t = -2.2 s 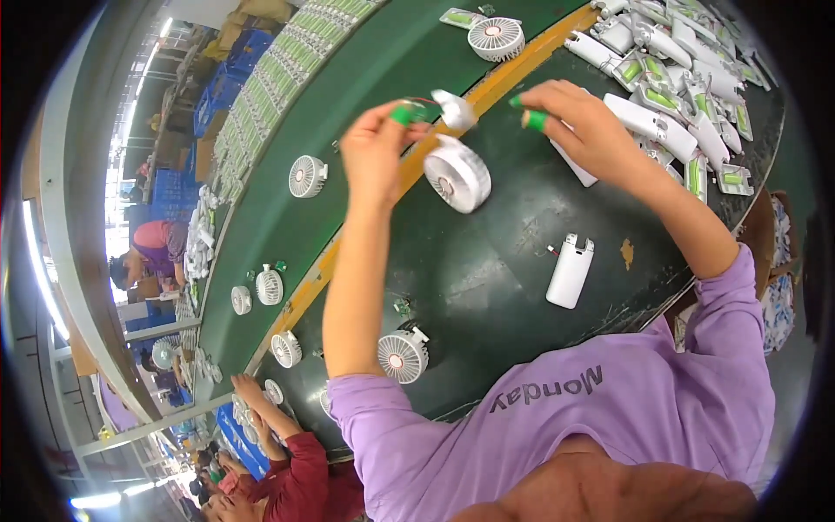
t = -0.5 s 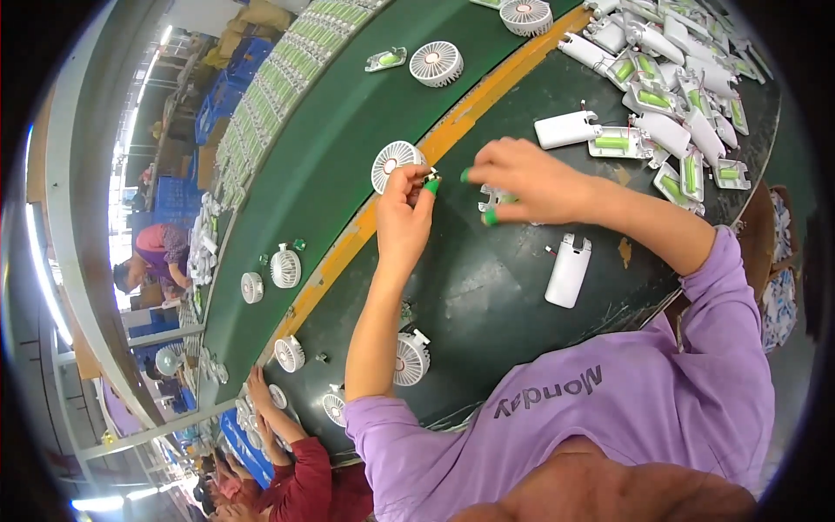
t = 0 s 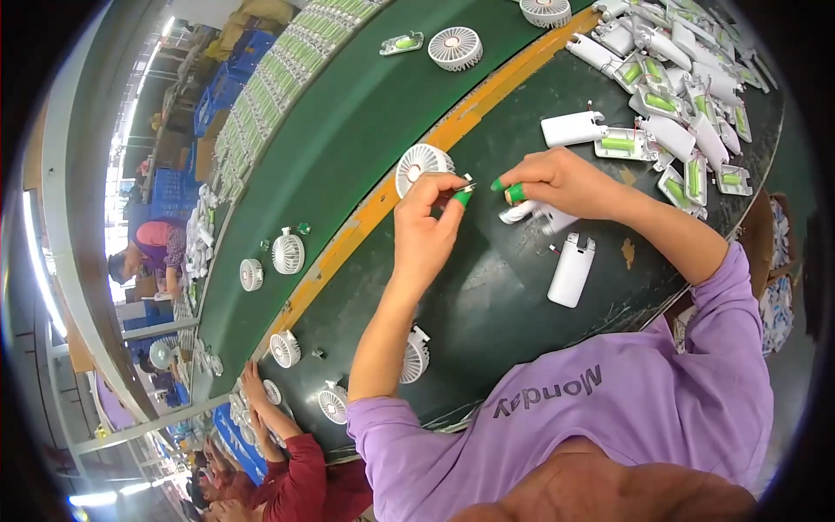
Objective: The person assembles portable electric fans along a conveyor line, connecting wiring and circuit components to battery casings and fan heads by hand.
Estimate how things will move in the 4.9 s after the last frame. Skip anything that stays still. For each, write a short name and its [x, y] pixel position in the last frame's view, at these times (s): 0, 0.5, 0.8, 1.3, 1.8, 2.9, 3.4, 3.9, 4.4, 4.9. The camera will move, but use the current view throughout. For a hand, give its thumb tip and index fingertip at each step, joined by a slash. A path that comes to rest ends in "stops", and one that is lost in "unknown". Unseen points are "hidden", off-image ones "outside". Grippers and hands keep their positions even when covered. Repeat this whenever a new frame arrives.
white round fan head with wired circuit board: [423, 168] [442, 180] [443, 182] [443, 183] [454, 192] [467, 198] [466, 198] [433, 44] stops
white battery casing: [519, 210] [528, 206] [527, 216] [522, 215] [523, 221] [530, 228] [479, 131] [401, 66] stops
white round fan head with wired circuit board: [288, 253] [288, 253] [288, 253] [288, 253] [288, 253] [288, 253] [288, 253] [330, 182] [355, 181] [407, 152]
white battery casing: [558, 219] [558, 219] [558, 219] [558, 219] [558, 219] [558, 219] [558, 219] [563, 223] [554, 211] [541, 194]
left hand: [460, 195]/[461, 185] [486, 202]/[484, 192] [486, 206]/[486, 195] [488, 207]/[487, 195] [494, 214]/[496, 201] [500, 226]/[509, 213] [438, 131]/[441, 124] [359, 166]/[354, 141] [389, 178]/[386, 165] [447, 186]/[441, 169]
right hand: [522, 197]/[509, 194] [539, 193]/[517, 175] [535, 201]/[514, 195] [531, 202]/[519, 193] [532, 199]/[527, 190] [538, 206]/[541, 197] [527, 129]/[522, 117] [553, 204]/[556, 198] [547, 189]/[549, 185] [549, 181]/[533, 169]

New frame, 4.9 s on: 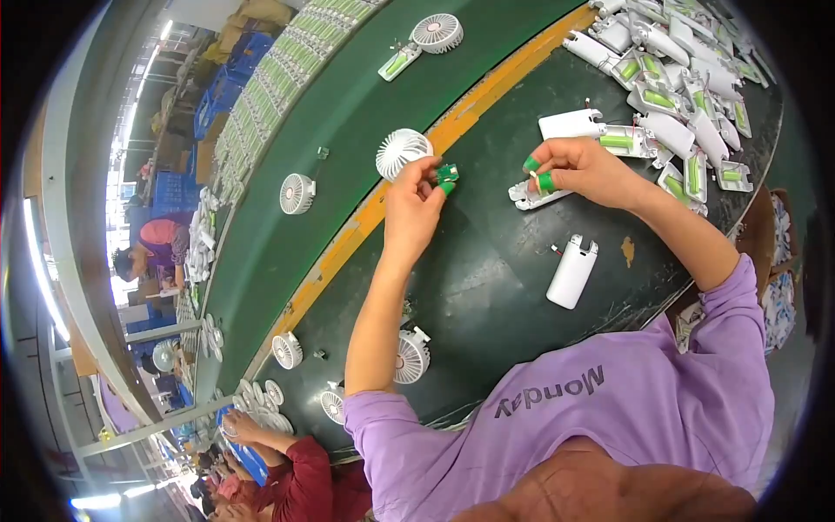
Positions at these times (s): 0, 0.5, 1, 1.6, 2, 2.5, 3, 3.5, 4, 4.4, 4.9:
white round fan head with wired circuit board: [403, 154] [444, 178] [456, 194] [464, 195] [471, 199] [471, 200] [464, 95] stops
white battery casing: [538, 193] [532, 210] [531, 222] [535, 223] [535, 230] [508, 143] [496, 35] stops
white round fan head with wired circuit board: [298, 193] [298, 193] [298, 193] [298, 193] [298, 193] [298, 193] [333, 129] [345, 161] [394, 163] [440, 181] [454, 190]
white battery casing: [570, 125] [570, 125] [570, 125] [570, 125] [570, 125] [570, 125] [553, 126] [538, 167] [527, 168] [543, 215] [565, 211]
left hand: [445, 186]/[439, 170] [490, 201]/[484, 192] [511, 209]/[507, 195] [506, 208]/[512, 200] [511, 219]/[517, 211] [476, 135]/[480, 131] [361, 139]/[357, 114] [375, 164]/[374, 155] [439, 188]/[441, 171] [481, 195]/[481, 178] [500, 204]/[502, 189]
right hand: [547, 180]/[530, 168] [543, 189]/[531, 185] [538, 198]/[533, 191] [544, 194]/[541, 187] [544, 204]/[545, 197] [552, 148]/[540, 121] [570, 144]/[553, 119] [569, 179]/[554, 164] [541, 211]/[529, 205] [538, 190]/[524, 181] [541, 195]/[532, 190]

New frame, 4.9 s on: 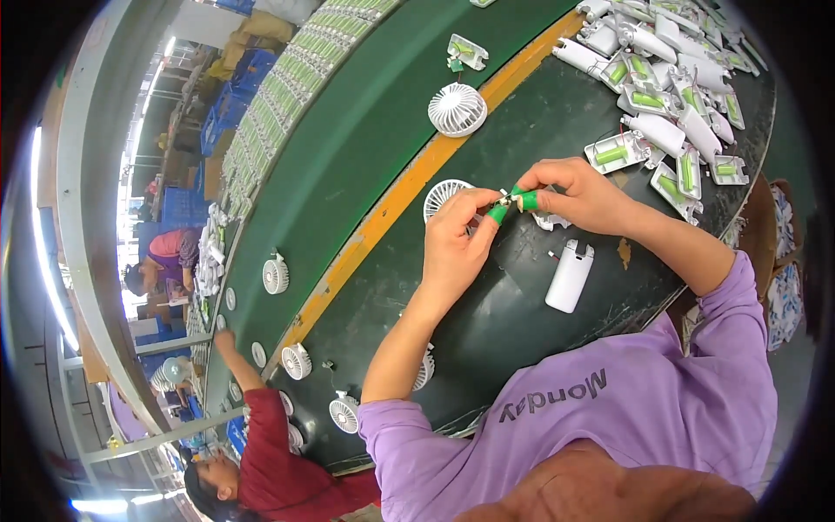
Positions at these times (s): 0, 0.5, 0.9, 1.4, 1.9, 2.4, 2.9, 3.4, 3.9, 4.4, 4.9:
white round fan head with wired circuit board: [446, 202] [444, 207] [447, 207] [447, 208] [451, 209] [456, 211] [457, 210] [458, 214] [456, 211] [453, 210] [466, 208]
white battery casing: [549, 217] [541, 217] [540, 221] [535, 228] [536, 231] [539, 233] [540, 238] [533, 243] [536, 240] [539, 239] [540, 211]
left hand: [496, 213]/[496, 199] [494, 217]/[496, 204] [502, 223]/[501, 207] [503, 221]/[502, 209] [503, 224]/[503, 211] [505, 228]/[507, 217] [501, 236]/[507, 223] [503, 245]/[512, 232] [502, 235]/[508, 222] stops
right hand: [534, 203]/[525, 199] [535, 207]/[530, 197] [537, 212]/[538, 202] [536, 214]/[530, 202] [537, 210]/[535, 199] [536, 210]/[537, 200] [539, 215]/[538, 206] [543, 218]/[540, 212] [542, 218]/[541, 209] [540, 219]/[535, 212] [549, 199]/[535, 188]

